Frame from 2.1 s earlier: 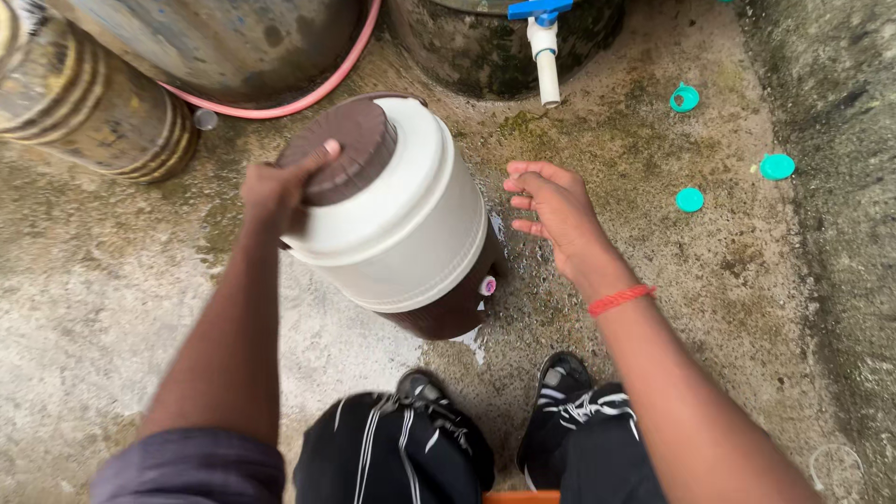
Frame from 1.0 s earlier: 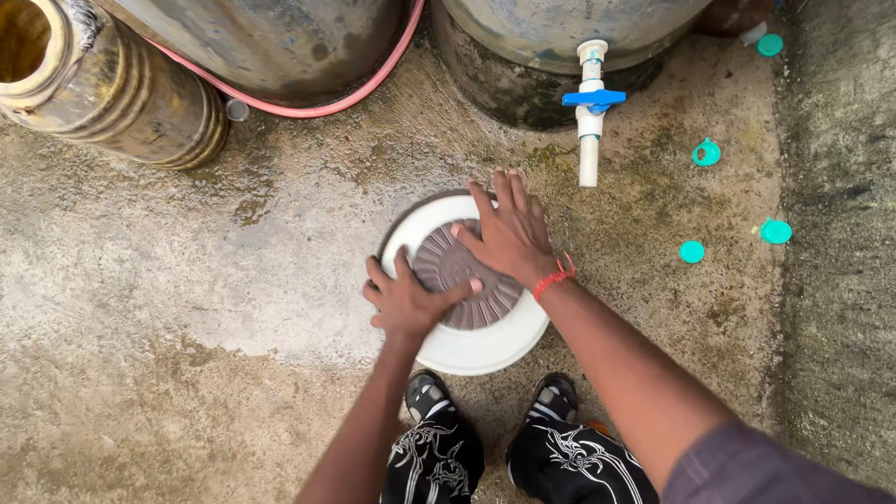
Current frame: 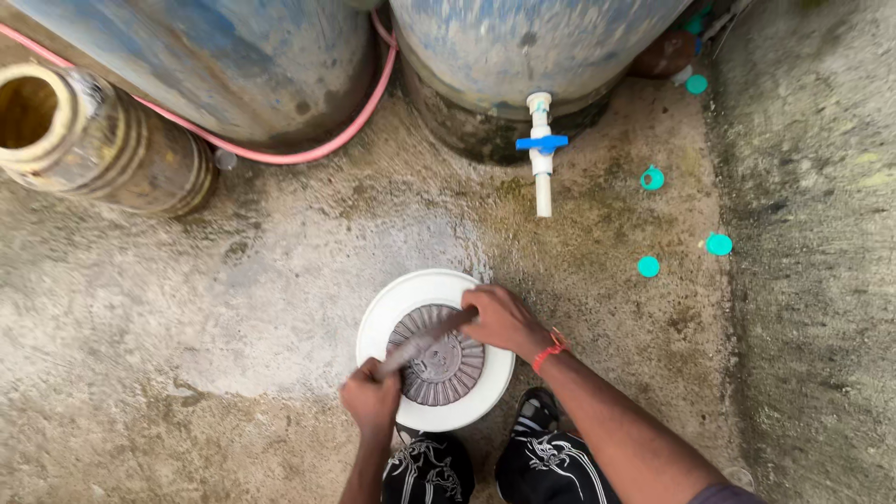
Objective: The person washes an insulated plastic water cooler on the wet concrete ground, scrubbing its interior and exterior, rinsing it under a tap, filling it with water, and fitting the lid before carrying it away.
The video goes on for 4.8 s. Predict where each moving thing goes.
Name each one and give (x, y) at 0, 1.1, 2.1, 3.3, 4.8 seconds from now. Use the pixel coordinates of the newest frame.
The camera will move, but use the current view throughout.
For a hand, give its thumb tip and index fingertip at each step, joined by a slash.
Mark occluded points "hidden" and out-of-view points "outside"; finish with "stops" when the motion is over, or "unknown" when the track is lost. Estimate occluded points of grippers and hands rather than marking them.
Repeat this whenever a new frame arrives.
white and brown insulated water cooler: (435, 350) (447, 366) (143, 252) hidden hidden
left hand: (392, 349)/(392, 370) (398, 374)/(363, 388) (182, 293)/(140, 338) unknown
right hand: (464, 327)/(468, 310) (528, 290)/(632, 333) (230, 199)/(242, 165) unknown

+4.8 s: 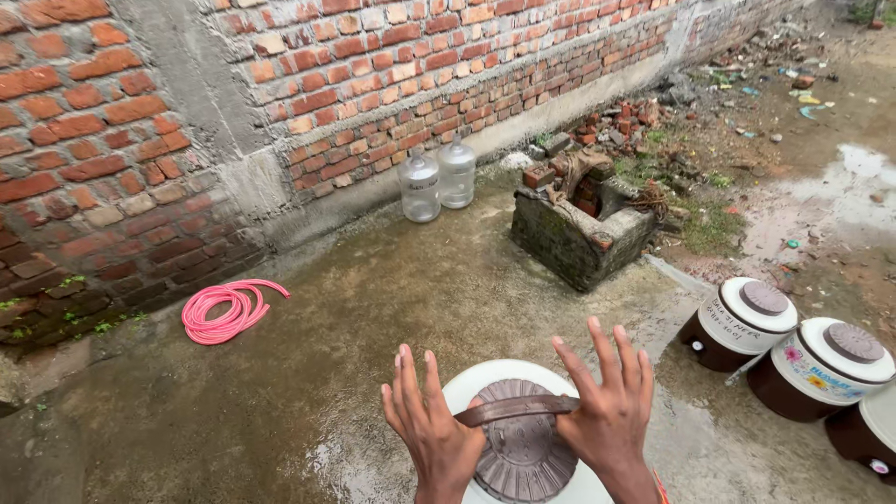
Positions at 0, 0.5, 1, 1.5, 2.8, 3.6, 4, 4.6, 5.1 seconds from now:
white and brown insulated water cooler: (515, 437) (480, 349) (493, 281) (473, 232) (472, 149) (449, 119) (449, 106) (459, 86) (450, 75)
left hand: (478, 397)/(426, 354) (452, 327)/(400, 296) (445, 288)/(414, 242) (436, 243)/(408, 203) (445, 160)/(427, 130) (435, 129)/(422, 99) (437, 116)/(422, 89) (440, 105)/(427, 77) (438, 90)/(429, 64)
right hand: (579, 407)/(558, 342) (538, 331)/(515, 277) (531, 270)/(512, 222) (496, 222)/(494, 187) (486, 145)/(489, 118) (477, 123)/(474, 92) (470, 114)/(470, 84) (468, 91)/(471, 64) (472, 87)/(471, 57)

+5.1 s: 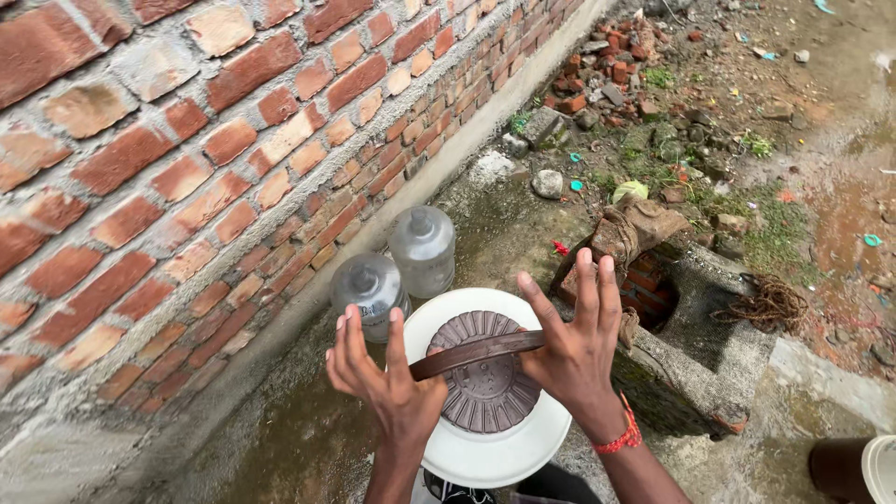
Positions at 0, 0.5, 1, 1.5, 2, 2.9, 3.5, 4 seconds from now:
white and brown insulated water cooler: (484, 385) (479, 284) (488, 231) (473, 236) (468, 260) (466, 283) stops
left hand: (429, 349)/(391, 312) (437, 283)/(413, 242) (447, 269)/(434, 219) (446, 263)/(439, 226) (449, 281)/(443, 248) (462, 311)/(461, 303) (473, 336)/(468, 326) (472, 260)/(459, 230)
right hand: (526, 332)/(523, 278) (527, 275)/(514, 219) (517, 235)/(516, 196) (506, 243)/(501, 211) (500, 267)/(487, 236) (481, 304)/(480, 295) (501, 361)/(499, 338) (511, 275)/(525, 244)

